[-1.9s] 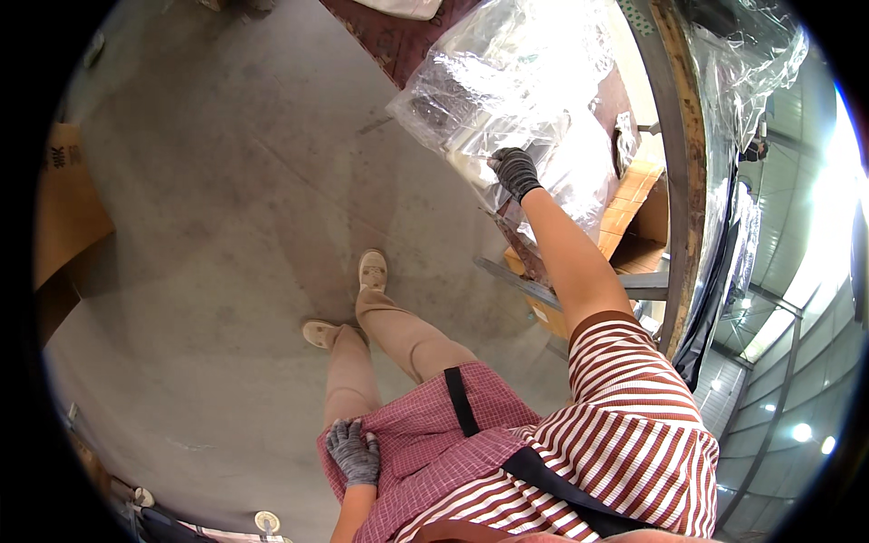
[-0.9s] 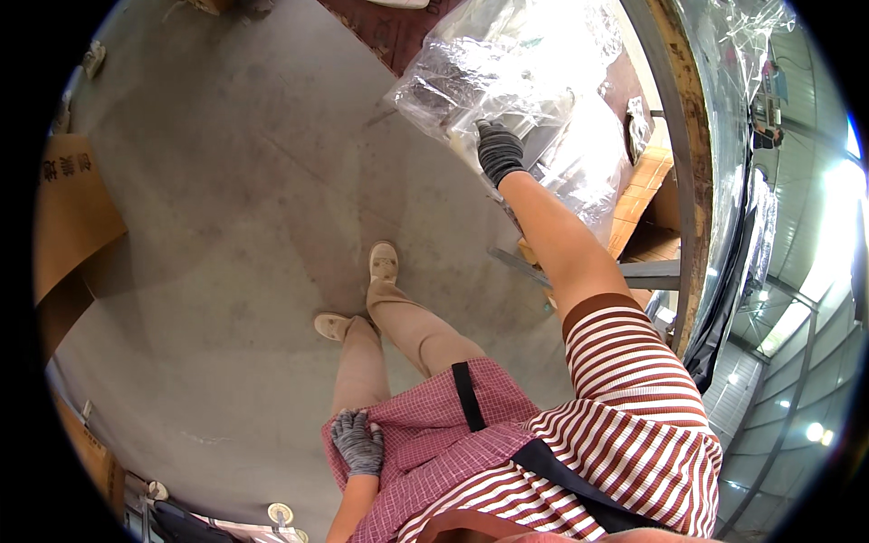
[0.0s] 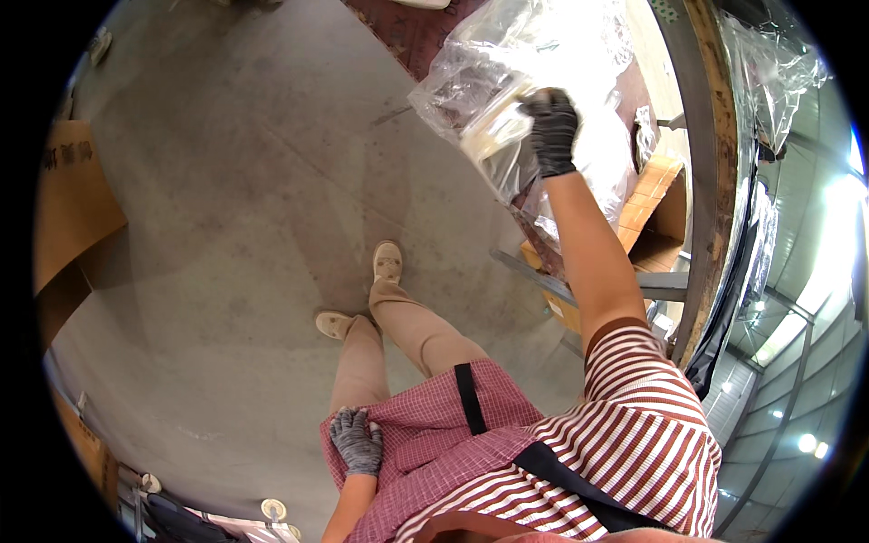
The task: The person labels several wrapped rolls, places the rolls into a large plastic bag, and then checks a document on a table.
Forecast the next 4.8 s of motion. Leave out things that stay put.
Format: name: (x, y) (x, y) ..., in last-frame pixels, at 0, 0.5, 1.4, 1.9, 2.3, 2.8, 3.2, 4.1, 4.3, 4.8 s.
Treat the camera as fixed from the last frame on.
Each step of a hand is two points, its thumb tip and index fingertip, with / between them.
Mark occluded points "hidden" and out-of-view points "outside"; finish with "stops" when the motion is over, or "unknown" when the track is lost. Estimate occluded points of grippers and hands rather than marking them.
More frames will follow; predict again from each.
large clear plastic bag: (509, 115) (566, 161) (686, 515) (810, 384) (801, 381) (806, 361) (796, 369) (834, 351) (822, 342) (828, 278)
left hand: (373, 425)/(362, 414) (377, 425)/(365, 411) (567, 396)/(571, 369) unknown
right hand: (513, 117)/(517, 115) (582, 121)/(570, 124) unknown

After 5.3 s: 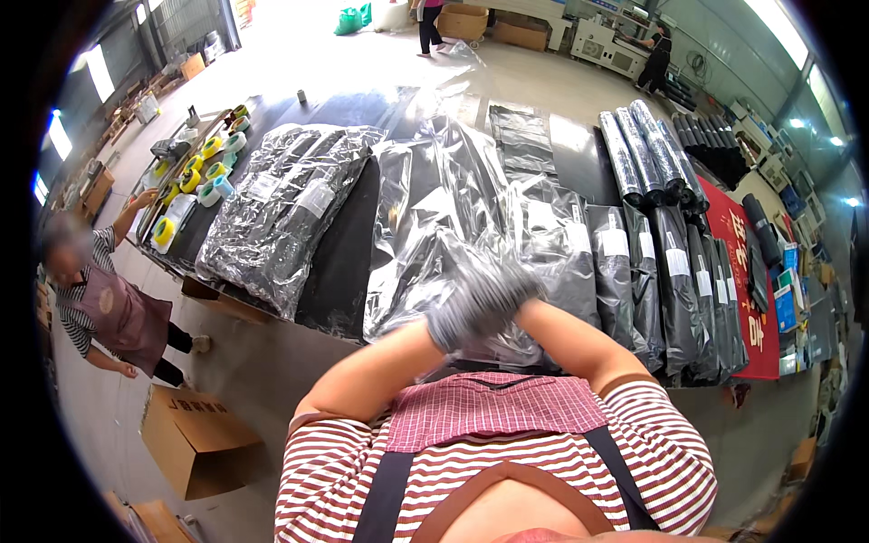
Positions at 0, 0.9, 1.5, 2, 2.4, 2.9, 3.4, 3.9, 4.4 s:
large clear plastic bag: (455, 231) (594, 138) (542, 156) (473, 195) (470, 129) (445, 127) (445, 185) (467, 158) (470, 173)
left hand: (523, 303)/(539, 290) (550, 387)/(576, 372) (523, 318)/(533, 294) (481, 291)/(485, 264) (458, 268)/(478, 230) (434, 262)/(459, 235) (445, 261)/(465, 245) (429, 217)/(439, 205) (423, 218)/(428, 211)
right hand: (466, 288)/(468, 271) (485, 160)/(497, 139) (481, 193)/(492, 176) (481, 109)/(460, 121) (509, 110)/(509, 103) (503, 65)/(506, 58) (512, 109)/(511, 102) (444, 240)/(446, 234) (656, 315)/(677, 312)

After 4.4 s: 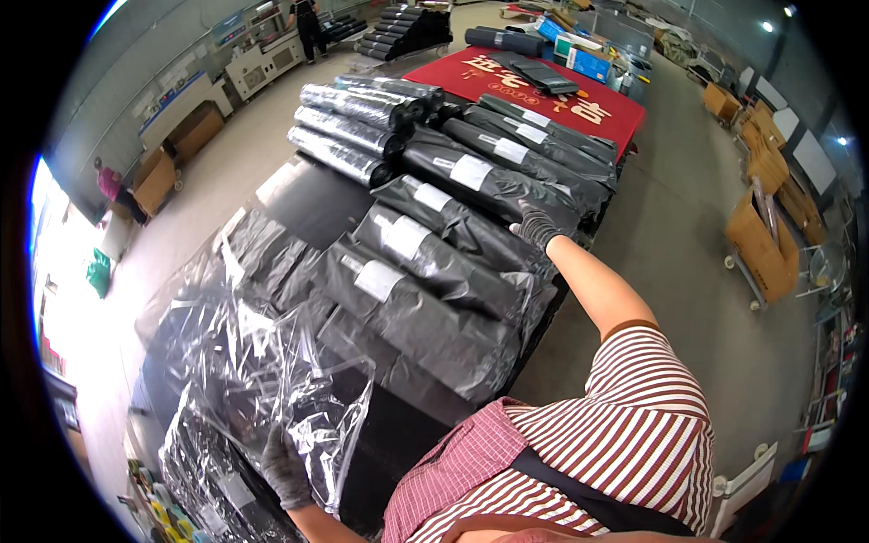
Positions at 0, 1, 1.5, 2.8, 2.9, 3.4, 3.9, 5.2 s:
large clear plastic bag: (258, 360) (272, 372) (269, 384) (263, 393) (260, 401) (271, 394) (283, 400) (298, 397)
gray wrapped roll with white label: (489, 183) (493, 194) (525, 231) (310, 377) (299, 382) (282, 368) (281, 353) (257, 366)
gray wrapped roll with white label: (531, 160) (531, 160) (531, 160) (531, 160) (531, 160) (531, 160) (531, 160) (519, 177)
left hand: (285, 434)/(280, 423) (323, 438)/(313, 433) (293, 436)/(289, 435) (377, 419)/(367, 404) (396, 446)/(387, 429) (353, 462)/(352, 456) (318, 494)/(320, 489) (397, 476)/(370, 462)
right hand: (509, 229)/(521, 201) (519, 228)/(518, 190) (572, 242)/(557, 246) (377, 373)/(372, 379) (342, 374)/(342, 383) (288, 375)/(291, 373) (295, 364)/(291, 352) (544, 205)/(547, 175)

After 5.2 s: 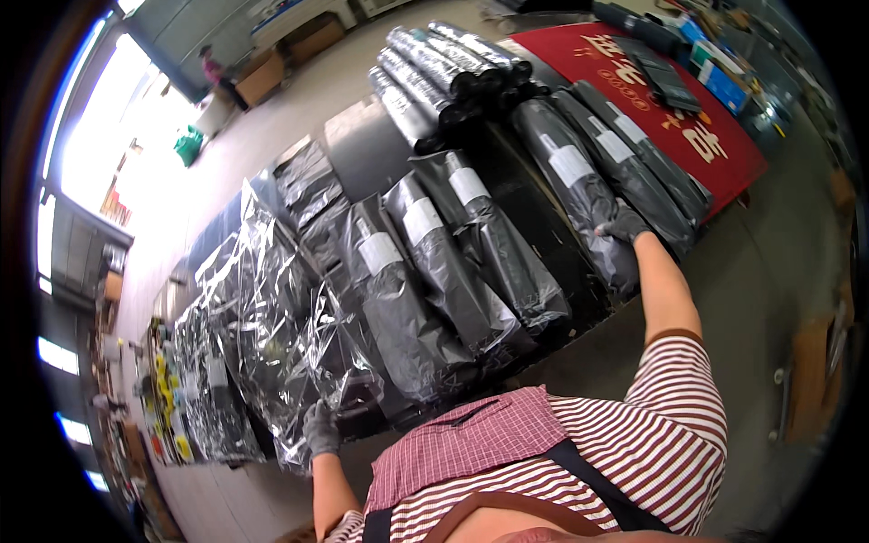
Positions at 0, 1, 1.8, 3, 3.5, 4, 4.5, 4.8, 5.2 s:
large clear plastic bag: (285, 326) (259, 331) (228, 348) (303, 309) (287, 312) (300, 316) (297, 328) (274, 318) (241, 347)
gray wrapped roll with white label: (584, 190) (397, 432) (259, 292) (288, 254) stops
gray wrapped roll with white label: (627, 166) (627, 166) (627, 166) (627, 166) (619, 164) (608, 182) (566, 274) (426, 412) (336, 386)
left hand: (334, 421)/(318, 400) (244, 363)/(241, 360) (296, 403)/(295, 384) (284, 402)/(273, 394) (341, 420)/(316, 393) (355, 419)/(325, 393) (333, 404)/(323, 397) (263, 371)/(262, 368) (273, 396)/(270, 389)
right hand: (597, 236)/(618, 200) (529, 410)/(478, 391) (270, 326)/(275, 310) (363, 374)/(358, 361) (645, 220)/(668, 203) (620, 213)/(621, 188) (627, 350)/(607, 329) (550, 394)/(502, 368) (367, 395)/(362, 377)

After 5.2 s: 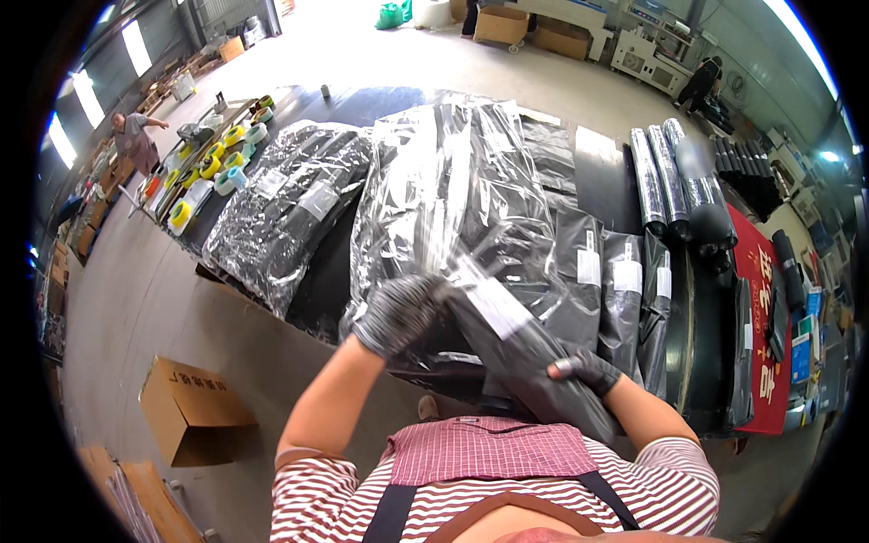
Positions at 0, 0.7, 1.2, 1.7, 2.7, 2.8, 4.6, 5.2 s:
large clear plastic bag: (455, 224) (442, 211) (507, 239) (511, 236) (512, 228) (504, 233) (436, 251) (429, 282)
gray wrapped roll with white label: (523, 342) (438, 191) hidden hidden hidden hidden (425, 203) (425, 203)
gray wrapped roll with white label: (743, 350) (743, 350) (743, 350) (737, 350) (578, 401) (569, 395) (379, 205) (379, 205)
left hand: (437, 295)/(439, 286) (502, 307)/(506, 301) (463, 287)/(454, 274) (454, 302)/(451, 275) (458, 208)/(453, 196) (461, 219)/(459, 205) (329, 296)/(329, 301) (310, 362)/(314, 365)
right hand: (553, 372)/(527, 349) (475, 260)/(479, 249) (683, 354)/(684, 342) (722, 370)/(743, 364) (661, 428)/(629, 407) (653, 424)/(621, 403) (527, 295)/(517, 299) (565, 378)/(562, 383)

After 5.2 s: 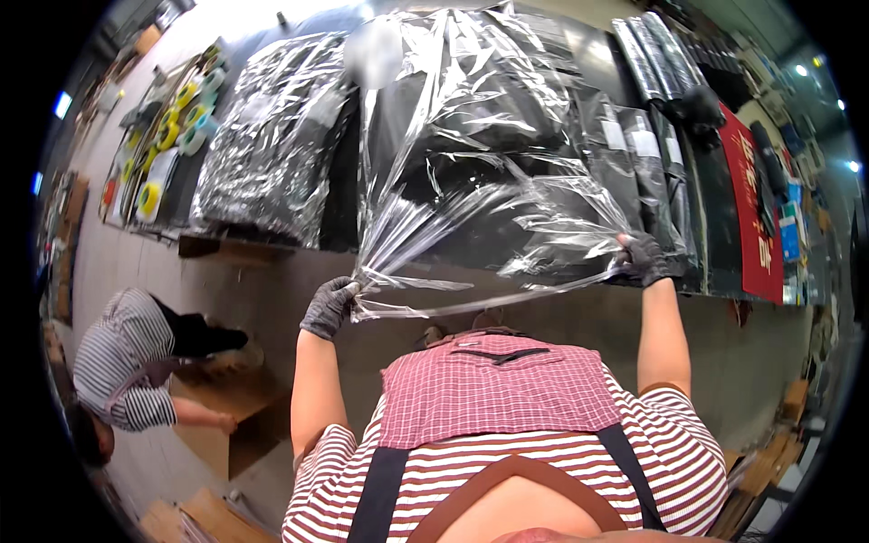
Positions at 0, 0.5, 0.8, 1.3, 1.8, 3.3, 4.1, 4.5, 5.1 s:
large clear plastic bag: (475, 163) (463, 171) (457, 166) (475, 160) (473, 169) (466, 163) (492, 113) (467, 92) (457, 92)
gray wrapped roll with white label: (482, 88) (482, 88) (482, 88) (482, 88) (482, 88) (482, 88) (482, 88) (472, 66) (462, 76)
gray wrapped roll with white label: (530, 88) (530, 88) (530, 88) (530, 88) (530, 88) (530, 88) (530, 88) (516, 79) (499, 85)
gray wrapped roll with white label: (437, 88) (437, 88) (437, 88) (437, 88) (437, 88) (437, 88) (437, 88) (431, 74) (419, 82)
gray wrapped roll with white label: (391, 109) (391, 109) (391, 109) (391, 109) (391, 109) (391, 109) (391, 109) (387, 86) (375, 93)
left hand: (360, 287)/(364, 289) (367, 299)/(370, 302) (373, 295)/(375, 301) (377, 303)/(379, 305) (383, 302)/(381, 303) (347, 300)/(342, 261) (320, 260)/(329, 263) (317, 107)/(316, 116) (390, 121)/(355, 116)
right hand: (616, 241)/(614, 246) (454, 277)/(446, 270) (383, 314)/(384, 311) (380, 314)/(383, 314) (387, 321)/(386, 315) (603, 376)/(623, 364) (652, 183)/(643, 186) (553, 73)/(555, 81) (512, 97)/(527, 91)

